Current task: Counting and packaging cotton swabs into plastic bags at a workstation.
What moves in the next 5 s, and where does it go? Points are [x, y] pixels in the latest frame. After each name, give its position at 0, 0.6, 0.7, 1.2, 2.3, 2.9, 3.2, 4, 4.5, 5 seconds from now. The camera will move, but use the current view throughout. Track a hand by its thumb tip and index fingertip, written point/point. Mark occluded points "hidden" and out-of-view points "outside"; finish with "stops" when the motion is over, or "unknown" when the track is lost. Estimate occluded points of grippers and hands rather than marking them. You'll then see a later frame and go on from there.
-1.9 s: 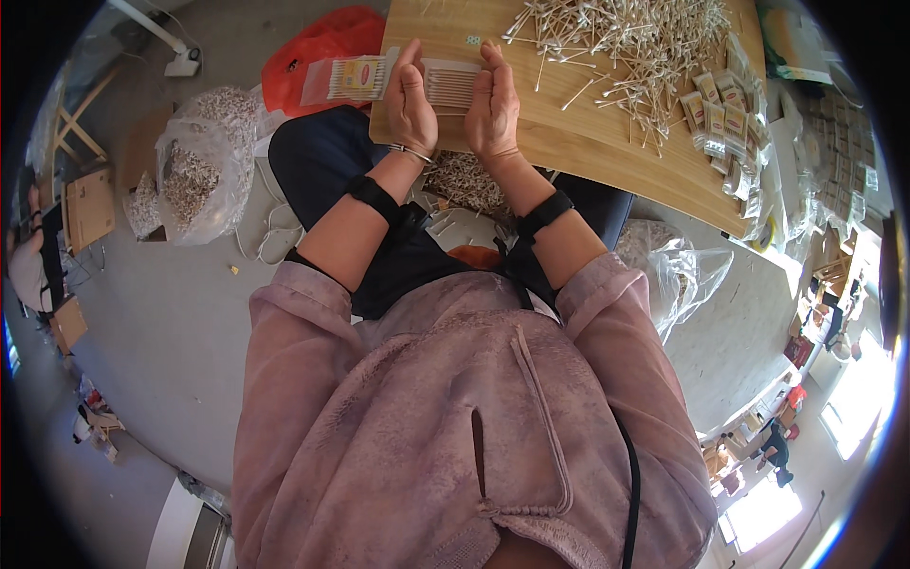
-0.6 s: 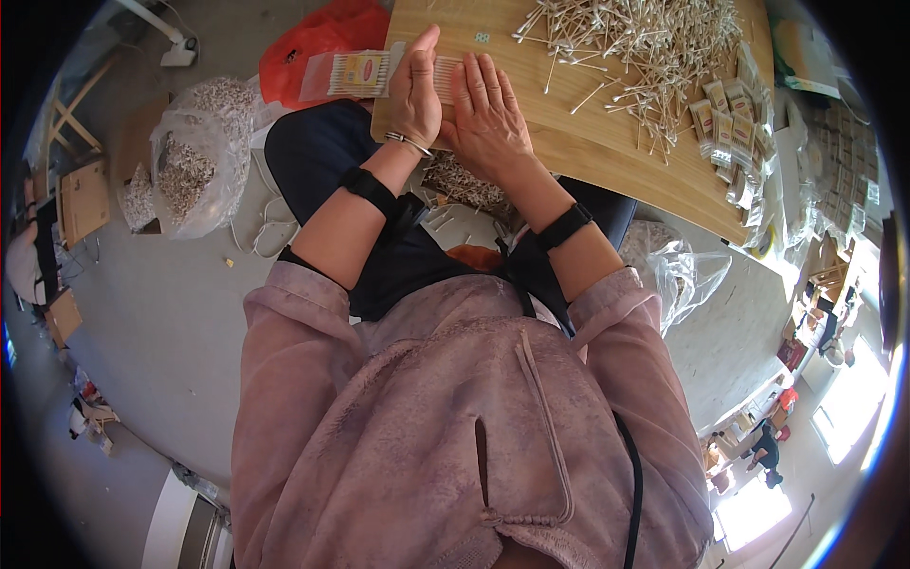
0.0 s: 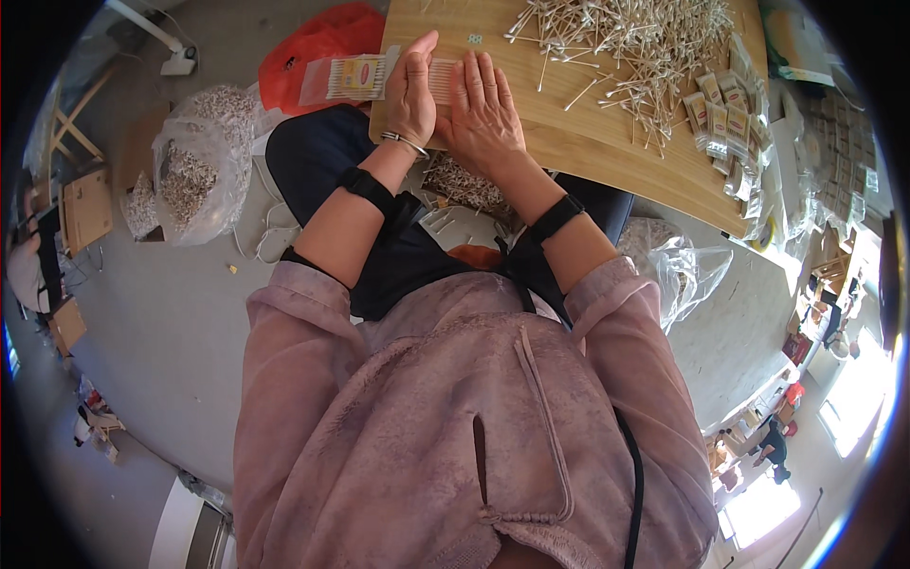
left hand: [413, 54]/[432, 34] [455, 123]/[449, 94] [457, 127]/[448, 95] [461, 125]/[447, 89] [470, 115]/[444, 76] [473, 109]/[446, 66] [458, 97]/[448, 64] [446, 92]/[447, 63] [436, 74]/[434, 40] [409, 60]/[415, 37]

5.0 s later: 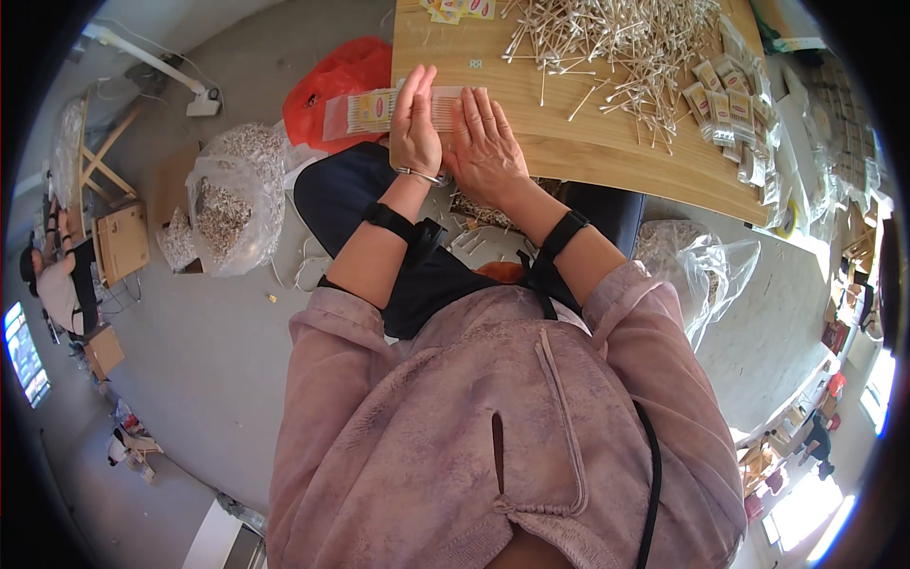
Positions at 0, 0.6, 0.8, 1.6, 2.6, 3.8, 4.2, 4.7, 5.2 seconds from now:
clear plastic swab bag with yellow label: [364, 111] [364, 111] [364, 111] [380, 108] [389, 109] [381, 109] [387, 106] [380, 107] [373, 108]
row of cotton swabs: [449, 110] [439, 108] [436, 108] [426, 106] [405, 105] hidden hidden hidden hidden
left hand: [420, 89]/[423, 67] [412, 84]/[416, 61] [405, 80]/[413, 59] [361, 86]/[354, 78] [371, 83]/[376, 91] [374, 79]/[380, 78] [400, 86]/[401, 85] [371, 92]/[377, 94] [480, 124]/[483, 96]
right hand: [442, 153]/[459, 102] [427, 141]/[448, 90] [428, 139]/[448, 90] [425, 141]/[442, 89] [399, 140]/[418, 84] [409, 100]/[421, 57] [397, 103]/[409, 57] [369, 110]/[384, 65] [618, 110]/[652, 101]

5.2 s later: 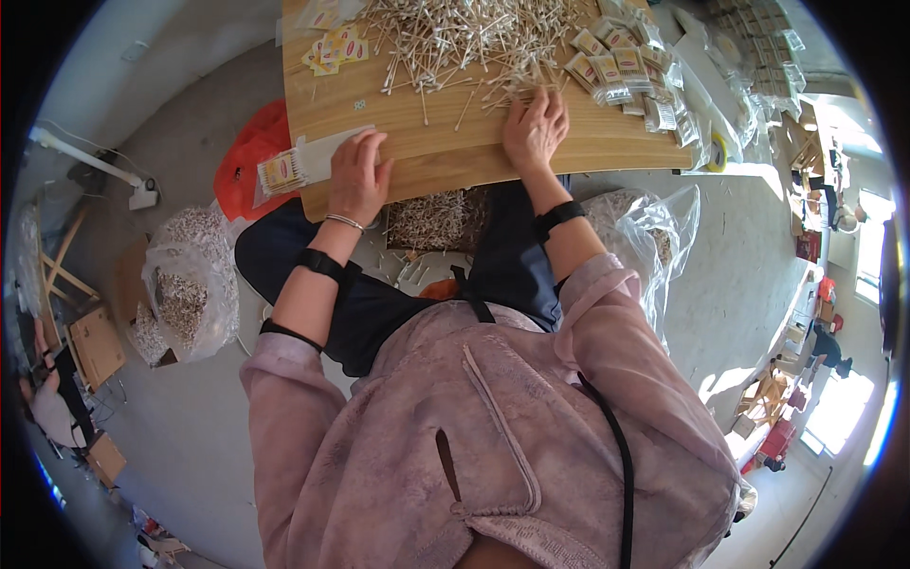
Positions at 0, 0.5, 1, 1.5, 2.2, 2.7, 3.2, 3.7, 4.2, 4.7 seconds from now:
small bunch of cotton swabs: hidden hidden hidden hidden [376, 135] [397, 144] [394, 143] [395, 140] [387, 161] hidden
left hand: [382, 160]/[377, 133] [402, 155]/[386, 123] [387, 151]/[373, 115] [350, 152]/[353, 114] [341, 153]/[338, 127] [349, 151]/[350, 125] [366, 150]/[367, 132] [363, 154]/[358, 131] [369, 146]/[371, 130] [380, 146]/[376, 139]
right hand: [512, 105]/[542, 86] [413, 144]/[414, 108] [450, 125]/[458, 95] [451, 111]/[452, 99] [390, 146]/[391, 135] [439, 148]/[431, 126] [418, 151]/[417, 139] [412, 143]/[411, 130] [409, 179]/[393, 162] [421, 163]/[416, 153]

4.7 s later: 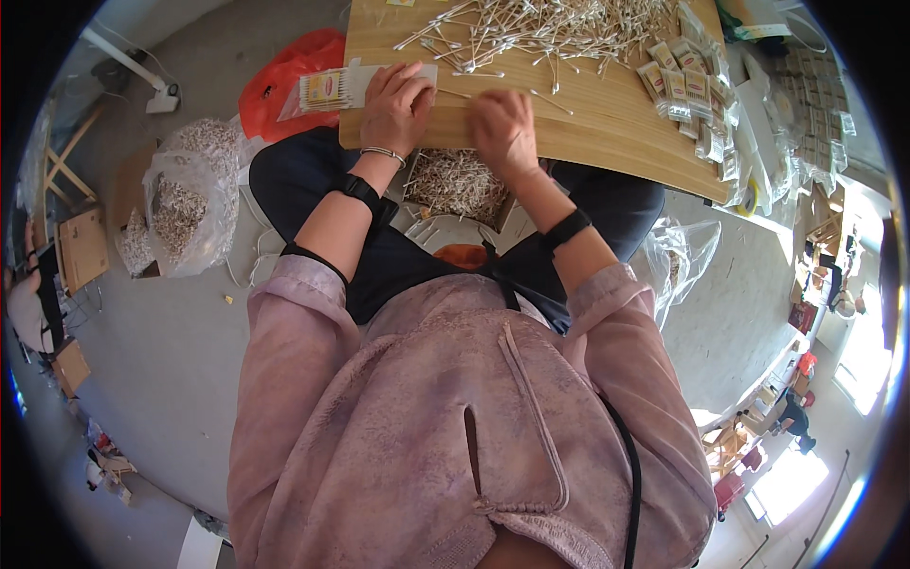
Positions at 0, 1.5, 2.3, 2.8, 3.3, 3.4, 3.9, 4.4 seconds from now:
left hand: [432, 92]/[430, 85] [431, 105]/[430, 92] [425, 102]/[422, 99] [423, 102]/[423, 97] [420, 104]/[412, 79] [420, 103]/[406, 72] [419, 97]/[410, 66] [417, 95]/[412, 67]
right hand: [470, 120]/[468, 109] [492, 112]/[504, 91] [508, 130]/[506, 121] [457, 89]/[460, 85] [447, 95]/[451, 89] [446, 90]/[452, 81] [446, 90]/[451, 82] [455, 76]/[460, 66]

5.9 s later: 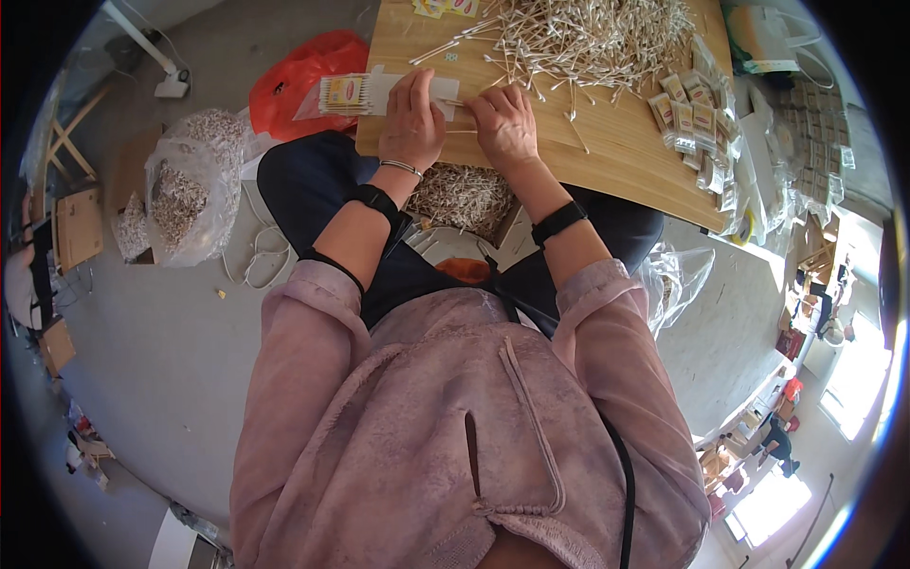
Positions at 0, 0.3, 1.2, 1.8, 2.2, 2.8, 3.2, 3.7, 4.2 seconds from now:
wooden cotton swab: [455, 102] [490, 114] hidden hidden hidden hidden hidden hidden hidden
wooden cotton swab: hidden hidden [486, 87] [487, 108] [485, 109] [497, 160] hidden hidden hidden
right hand: [476, 114]/[468, 104] [507, 126]/[504, 119] [503, 88]/[503, 81] [512, 109]/[517, 107] [536, 124]/[538, 115] [512, 163]/[515, 160] [524, 97]/[533, 89] [515, 89]/[516, 87] [541, 92]/[544, 89]

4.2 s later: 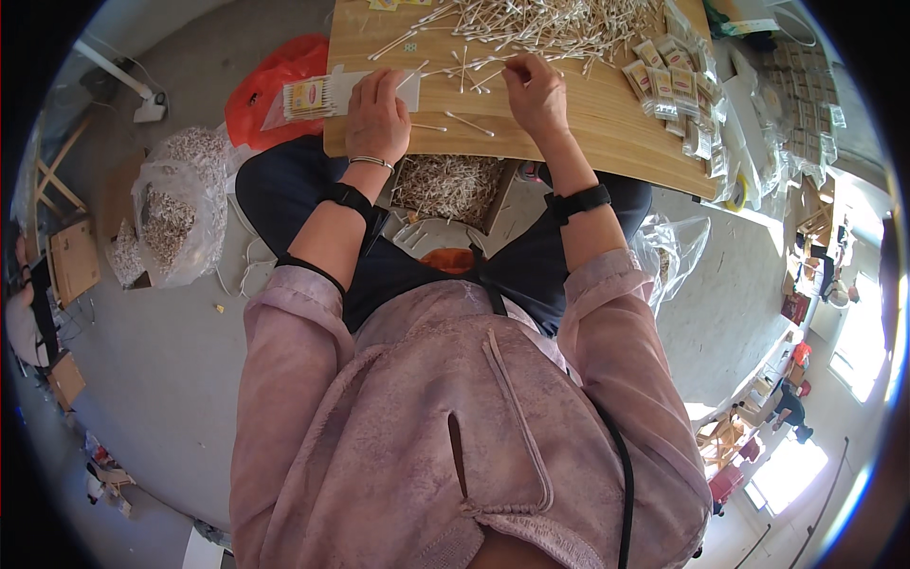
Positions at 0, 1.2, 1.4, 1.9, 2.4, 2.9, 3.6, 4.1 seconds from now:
wooden cotton swab: [469, 124] [463, 133] [460, 122] [424, 112] stops
wooden cotton swab: hidden hidden hidden hidden hidden hidden [477, 71] [438, 95]
right hand: [508, 72]/[511, 68] [482, 144]/[485, 138] [476, 129]/[479, 124] [450, 92]/[465, 86] [503, 74]/[503, 71] [468, 100]/[467, 96] [502, 69]/[499, 66] [472, 67]/[471, 58]

